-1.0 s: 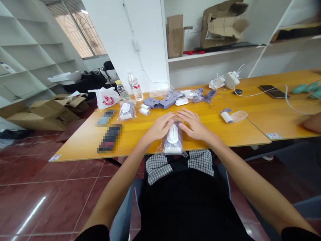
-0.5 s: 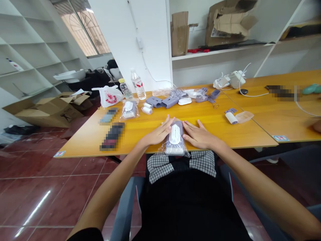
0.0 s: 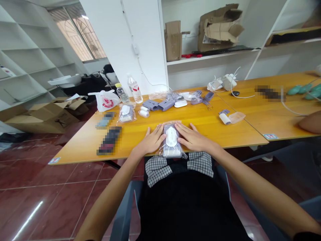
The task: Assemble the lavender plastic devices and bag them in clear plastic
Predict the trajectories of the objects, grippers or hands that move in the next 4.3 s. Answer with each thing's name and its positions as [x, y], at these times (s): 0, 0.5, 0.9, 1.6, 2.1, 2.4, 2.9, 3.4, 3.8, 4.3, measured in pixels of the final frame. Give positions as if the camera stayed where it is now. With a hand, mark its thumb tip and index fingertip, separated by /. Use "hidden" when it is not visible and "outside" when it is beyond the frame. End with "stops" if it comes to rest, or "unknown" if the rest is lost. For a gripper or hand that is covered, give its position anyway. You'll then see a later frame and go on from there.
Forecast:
lavender and white device in clear plastic bag: [172, 141] [172, 139] [174, 137] [175, 122] [175, 119] [175, 119] [175, 119] [175, 119] [168, 120] [157, 123]
left hand: [166, 134]/[165, 124] [170, 121]/[174, 120] [172, 121]/[171, 119] [166, 131]/[165, 119] [165, 128]/[162, 118] [155, 125]/[153, 119] [153, 128]/[154, 122] [159, 129]/[157, 118] [159, 129]/[159, 118] [162, 125]/[159, 116]
right hand: [176, 138]/[172, 125] [175, 133]/[173, 122] [178, 129]/[176, 120] [188, 127]/[184, 116] [188, 128]/[187, 114] [194, 126]/[194, 117] [195, 125]/[195, 118] [194, 126]/[191, 119] [191, 128]/[185, 125] [182, 135]/[175, 133]

